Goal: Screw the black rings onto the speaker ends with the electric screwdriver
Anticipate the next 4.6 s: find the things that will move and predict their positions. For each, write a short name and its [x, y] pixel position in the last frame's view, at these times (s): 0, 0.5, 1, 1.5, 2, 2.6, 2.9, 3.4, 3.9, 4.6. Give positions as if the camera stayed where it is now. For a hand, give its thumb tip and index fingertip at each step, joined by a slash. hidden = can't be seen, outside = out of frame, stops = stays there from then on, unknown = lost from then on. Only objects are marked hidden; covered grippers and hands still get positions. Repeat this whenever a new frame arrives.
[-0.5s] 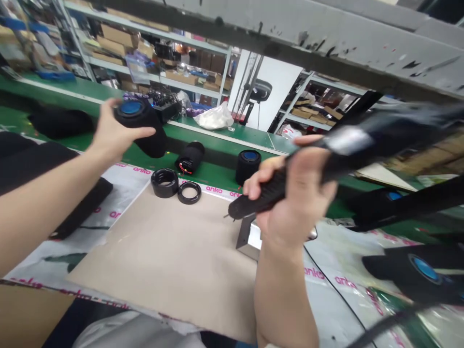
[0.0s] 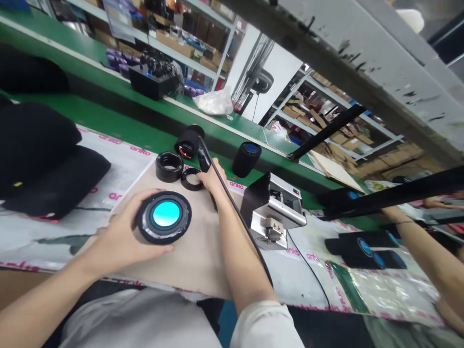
black corded electric screwdriver: [205, 160] [221, 172] [169, 180] [223, 203] [234, 196] [210, 205] [208, 207] [206, 209] [210, 213] [209, 216]
black cylindrical speaker with blue end: [163, 217] [163, 216] [165, 224] [167, 217] [170, 221] [172, 223] [173, 223] [172, 223] [171, 227] [171, 228]
black plastic ring: [192, 179] [201, 174] [167, 219] [168, 210] [179, 205] [173, 220] [174, 219] [173, 220] [173, 225] [174, 226]
left hand: [170, 237]/[158, 192] [170, 238]/[162, 188] [163, 247]/[174, 191] [170, 246]/[171, 180] [174, 250]/[176, 182] [172, 255]/[180, 183] [172, 252]/[182, 183] [172, 269]/[179, 180] [179, 269]/[177, 183] [178, 271]/[182, 196]
right hand: [197, 170]/[205, 166] [211, 176]/[216, 165] [191, 196]/[174, 177] [176, 224]/[203, 187] [177, 236]/[201, 183] [177, 246]/[189, 197] [179, 243]/[188, 199] [179, 243]/[188, 204] [180, 244]/[186, 206] [181, 247]/[189, 212]

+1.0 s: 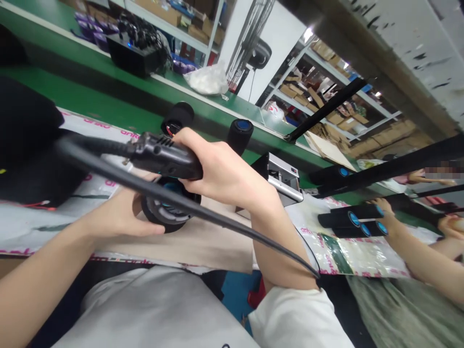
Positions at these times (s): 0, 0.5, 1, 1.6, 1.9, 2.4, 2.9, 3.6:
black corded electric screwdriver: [168, 159] [226, 180] [239, 170] [213, 184] [210, 186] [209, 188] [212, 192] [212, 195]
black plastic ring: [170, 198] [169, 191] [182, 182] [176, 200] [176, 200] [176, 200] [176, 204] [177, 206]
left hand: [168, 226]/[174, 173] [175, 225]/[170, 161] [179, 228]/[176, 164] [177, 233]/[180, 164] [177, 230]/[181, 165] [179, 244]/[179, 161] [186, 244]/[177, 163] [186, 246]/[183, 176]
right hand: [193, 176]/[173, 156] [180, 201]/[205, 165] [183, 211]/[203, 159] [182, 223]/[191, 177] [184, 221]/[190, 179] [184, 221]/[190, 184] [185, 222]/[187, 186] [186, 225]/[191, 192]

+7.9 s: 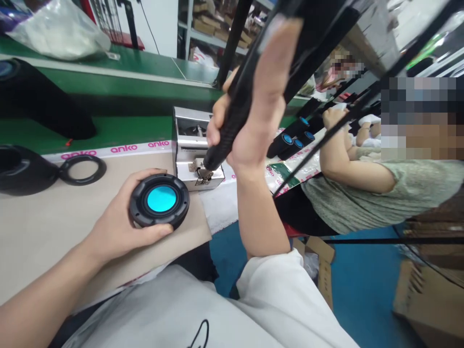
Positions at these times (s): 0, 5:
black cylindrical speaker with blue end: [160, 204] [82, 102]
left hand: [176, 221]/[163, 172] [87, 58]/[78, 59]

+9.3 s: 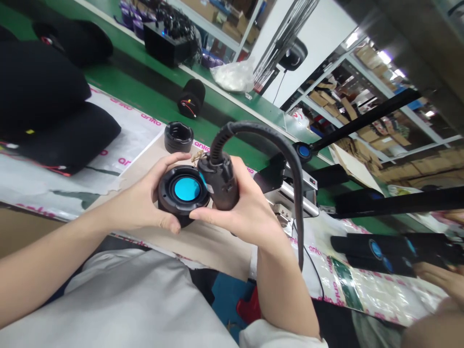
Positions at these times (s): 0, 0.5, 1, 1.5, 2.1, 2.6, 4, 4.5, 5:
black corded electric screwdriver: [220, 182] [218, 189] [226, 194] [224, 194] [221, 195] [226, 198] [220, 190] [229, 199] outside
black plastic ring: [184, 189] [184, 194] [185, 198] [185, 198] [184, 198] [185, 197] [184, 199] [183, 199] hidden
left hand: [187, 228]/[189, 154] [198, 224]/[190, 167] [191, 237]/[188, 167] [198, 234]/[191, 173] [193, 239]/[191, 168] [193, 228]/[195, 169] [191, 234]/[193, 166] [189, 224]/[197, 175] unknown
right hand: [188, 214]/[203, 157] [188, 218]/[201, 164] [185, 226]/[205, 175] [186, 225]/[204, 171] [186, 223]/[202, 172] [188, 223]/[209, 174] [194, 217]/[205, 174] [201, 220]/[219, 177] outside

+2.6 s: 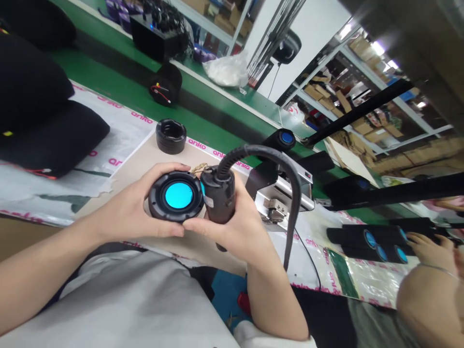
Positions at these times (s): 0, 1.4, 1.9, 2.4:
black corded electric screwdriver: [219, 195] [212, 187] [222, 196] outside
right hand: [180, 222]/[201, 171] [187, 215]/[196, 171] [193, 218]/[211, 174] outside

